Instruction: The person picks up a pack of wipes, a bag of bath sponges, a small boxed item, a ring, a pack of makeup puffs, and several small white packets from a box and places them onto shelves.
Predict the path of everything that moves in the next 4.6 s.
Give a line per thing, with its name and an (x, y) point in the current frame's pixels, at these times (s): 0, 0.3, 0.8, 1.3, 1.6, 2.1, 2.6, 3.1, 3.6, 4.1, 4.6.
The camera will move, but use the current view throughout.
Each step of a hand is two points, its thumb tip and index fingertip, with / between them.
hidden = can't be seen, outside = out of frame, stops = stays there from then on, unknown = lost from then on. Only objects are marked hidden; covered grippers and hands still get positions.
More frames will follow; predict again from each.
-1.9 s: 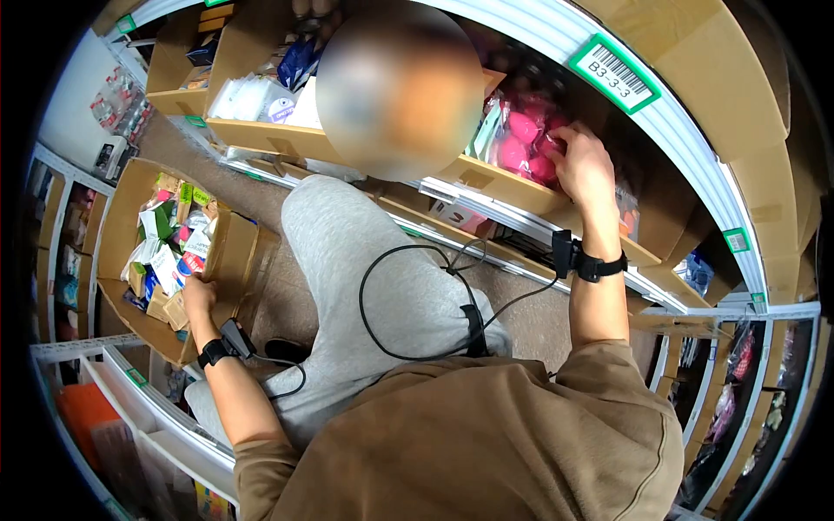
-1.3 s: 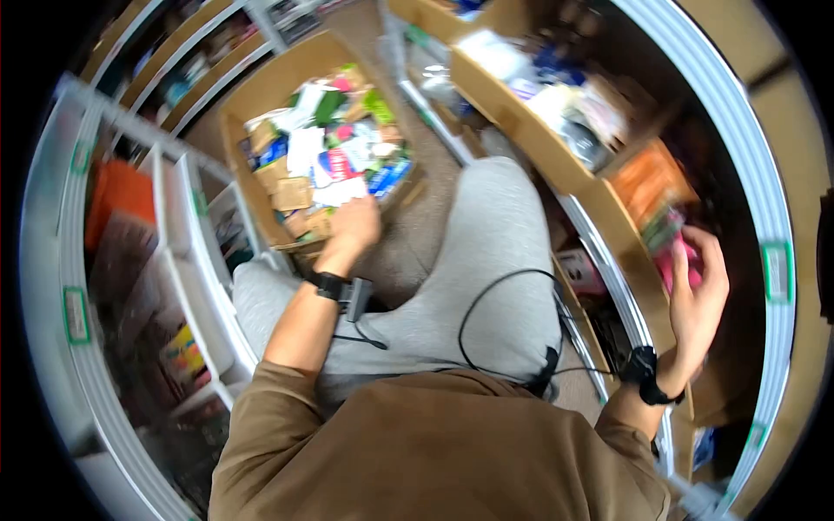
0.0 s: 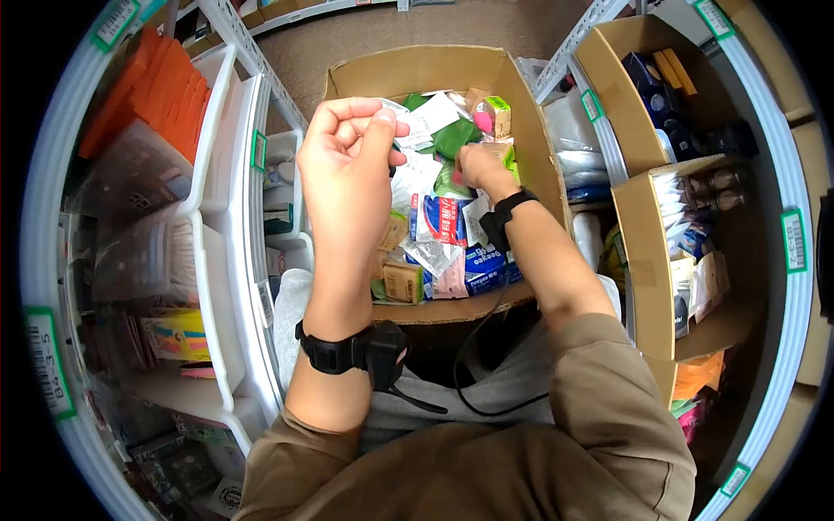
wrapped pink makeup puff: (460, 167) (508, 184) (642, 422) (714, 423) hidden hidden hidden hidden hidden hidden hidden
wrapped pink makeup puff: (483, 121) (483, 121) (483, 121) (483, 121) (483, 121) (483, 121) (483, 121) (483, 121) (481, 110) (479, 110) (649, 352)
left hand: (391, 108)/(381, 106) (488, 161)/(480, 134) (629, 419)/(634, 405) (624, 415)/(622, 409) (621, 416)/(618, 411) (622, 396)/(620, 391) (461, 175)/(459, 165) (392, 133)/(396, 121) (334, 122)/(333, 115) (424, 143)/(418, 120) (622, 343)/(639, 310)
right hand: (465, 168)/(463, 163) (547, 202)/(542, 170) (647, 442)/(668, 416) (715, 432)/(725, 423) (709, 402)/(718, 389) (716, 418)/(722, 404) (687, 367)/(688, 352) (491, 132)/(491, 120) (482, 122)/(472, 105) (474, 126)/(483, 87) (651, 377)/(675, 341)

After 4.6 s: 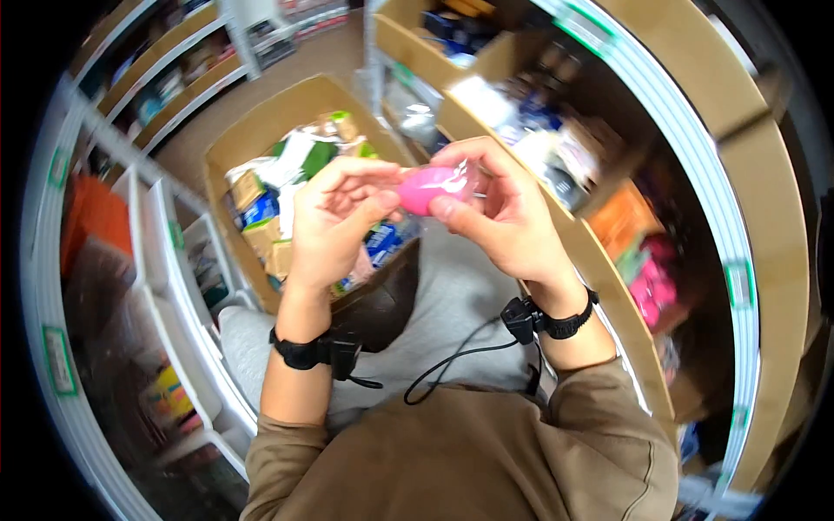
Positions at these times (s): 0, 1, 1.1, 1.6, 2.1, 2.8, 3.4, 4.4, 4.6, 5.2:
wrapped pink makeup puff: (434, 189) (670, 302) (655, 312) (649, 283) hidden hidden hidden hidden hidden hidden
white Perfect Diary packet: (358, 212) (358, 212) (358, 212) (358, 212) (358, 212) (365, 211) (242, 153) (212, 158) (215, 160) (202, 173)
white Perfect Diary packet: (299, 206) (299, 206) (299, 206) (299, 206) (299, 206) (299, 206) (299, 206) (256, 153) (259, 127) (226, 143)
left hand: (392, 193)/(391, 163) (377, 201)/(379, 188) (372, 197)/(374, 186) (270, 174)/(265, 163) (240, 172)/(236, 167) (205, 169)/(202, 168) (242, 146)/(242, 145) (212, 154)/(210, 151) stops
right hand: (437, 202)/(440, 163) (679, 294)/(683, 294) (671, 310)/(675, 310) (652, 289)/(655, 283) (514, 228)/(522, 221) (359, 198)/(350, 203) (272, 115)/(269, 119) (260, 129)/(262, 133) (262, 101)/(261, 102) (254, 96)/(254, 108)

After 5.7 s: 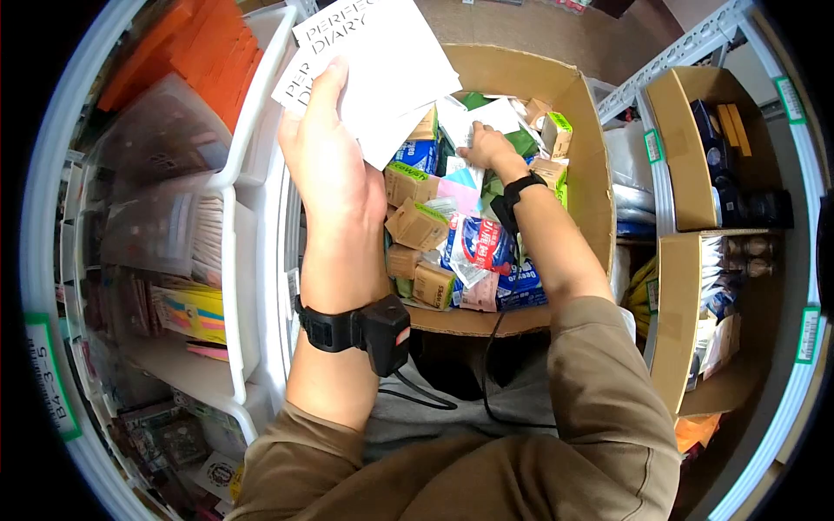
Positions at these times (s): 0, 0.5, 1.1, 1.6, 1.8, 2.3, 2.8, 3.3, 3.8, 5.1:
white Perfect Diary packet: (326, 98) (331, 92) (525, 120) (344, 61) (307, 70) (313, 66) (463, 85) (500, 116) (506, 119) (492, 102)
white Perfect Diary packet: (384, 63) (391, 68) (567, 123) (403, 43) (349, 51) (349, 47) hidden hidden hidden (564, 117)
white Perfect Diary packet: (459, 124) (467, 128) (550, 155) (437, 39) (378, 43) (401, 44) (540, 100) hidden hidden (595, 123)
white Perfect Diary packet: (495, 115) (495, 115) (495, 115) (495, 115) (490, 119) (506, 107) (624, 118) (577, 128) (569, 129) (668, 176)
left hand: (337, 58)/(343, 42) (361, 56)/(355, 41) (539, 112)/(560, 107) (383, 50)/(386, 19) (320, 52)/(329, 34) (342, 43)/(355, 20) (507, 89)/(513, 64) (565, 140)/(535, 108) (562, 142)/(539, 111) (554, 131)/(540, 103)
right hand: (461, 143)/(477, 127) (491, 121)/(496, 123) (612, 125)/(585, 126) (580, 104)/(582, 92) (513, 119)/(521, 100) (520, 105)/(525, 102) (605, 176)/(597, 154) (626, 169)/(609, 165) (621, 165)/(598, 152) (727, 168)/(726, 155)

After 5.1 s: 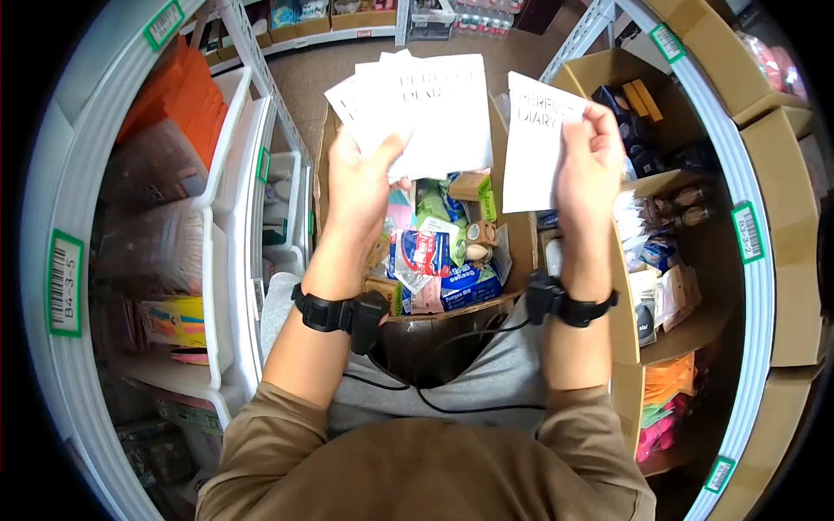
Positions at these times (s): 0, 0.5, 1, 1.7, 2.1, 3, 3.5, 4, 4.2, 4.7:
white Perfect Diary packet: (362, 117) (418, 148) (422, 111) hidden hidden hidden hidden (818, 288) (803, 309) (818, 308)
white Perfect Diary packet: (388, 111) (430, 150) (439, 116) hidden hidden hidden hidden hidden hidden hidden
white Perfect Diary packet: (443, 115) (451, 148) (481, 122) hidden hidden hidden hidden hidden hidden hidden
white Perfect Diary packet: (541, 143) (476, 170) (502, 134) hidden hidden hidden hidden hidden hidden hidden
left hand: (408, 126)/(402, 112) (438, 158)/(439, 150) (446, 125)/(440, 122) unknown
right hand: (567, 110)/(566, 102) (489, 145)/(490, 143) (502, 120)/(500, 120) unknown

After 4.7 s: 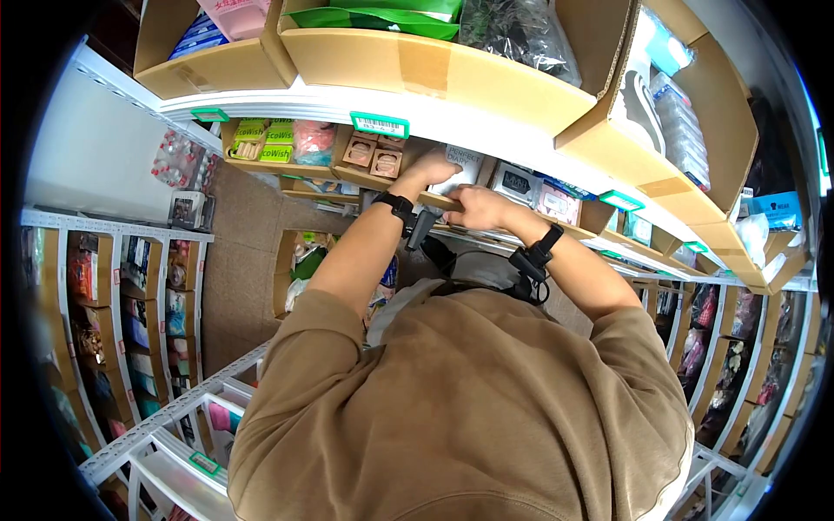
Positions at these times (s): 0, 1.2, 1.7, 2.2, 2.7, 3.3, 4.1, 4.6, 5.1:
white Perfect Diary packet: (456, 169) (450, 145) (450, 145) (450, 145) hidden hidden hidden hidden hidden
brown and green EcoWish box: (330, 317) (330, 317) (330, 317) (330, 317) (338, 322) (317, 317) (333, 360) (323, 353) (300, 323)
brown and green EcoWish box: (331, 318) (331, 318) (331, 318) (331, 318) (331, 318) (331, 318) (329, 318) (323, 318) (296, 298)
left hand: (465, 167)/(454, 152) (355, 152)/(372, 150) (238, 298)/(241, 292) (311, 333)/(310, 334) (353, 328)/(353, 328) (340, 320)/(329, 327) (357, 355)/(346, 364) (348, 351)/(333, 358) (322, 323)/(301, 320)
right hand: (446, 216)/(452, 199) (436, 209)/(433, 187) (363, 235)/(360, 225) (357, 296)/(361, 291) (351, 314)/(342, 310) (332, 315)/(323, 308) (330, 316)/(322, 305) (327, 319)/(318, 310) (304, 298)/(292, 288)

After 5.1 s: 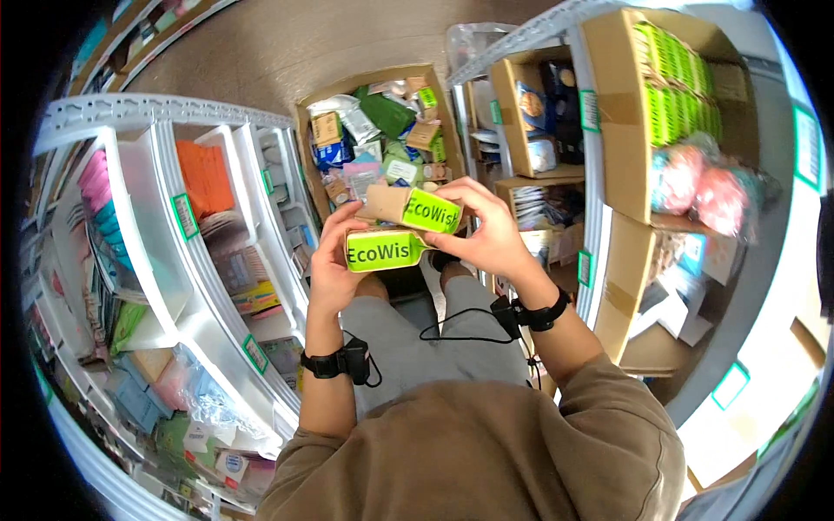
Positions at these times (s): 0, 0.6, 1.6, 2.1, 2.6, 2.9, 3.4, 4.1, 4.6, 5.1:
brown and green EcoWish box: (383, 250) (501, 316) (439, 210) (381, 159) (439, 167) (443, 174) (456, 164) (674, 213) (733, 89) (718, 73)
brown and green EcoWish box: (417, 208) (619, 153) (718, 77) (724, 80) (724, 80) (724, 80) (724, 80) (724, 80) hidden hidden
brown and green EcoWish box: (326, 129) (326, 129) (326, 129) (326, 129) (326, 129) (327, 124) (361, 136) (577, 181) (737, 75) (712, 63)
left hand: (384, 258)/(368, 219) (457, 283)/(452, 201) (432, 244)/(432, 191) (425, 215)/(419, 153) (349, 129)/(324, 124) (337, 133)/(323, 122) (354, 145)/(350, 124) (559, 182)/(575, 134) (654, 144)/(656, 93) (650, 139)/(650, 99)
right hand: (432, 233)/(436, 196) (642, 198)/(658, 148) (724, 59)/(746, 78) (421, 218)/(420, 154) (483, 245)/(495, 219) (477, 251)/(489, 226) (489, 253)/(490, 215) (569, 264)/(609, 201) (721, 75)/(757, 79) (702, 56)/(737, 58)

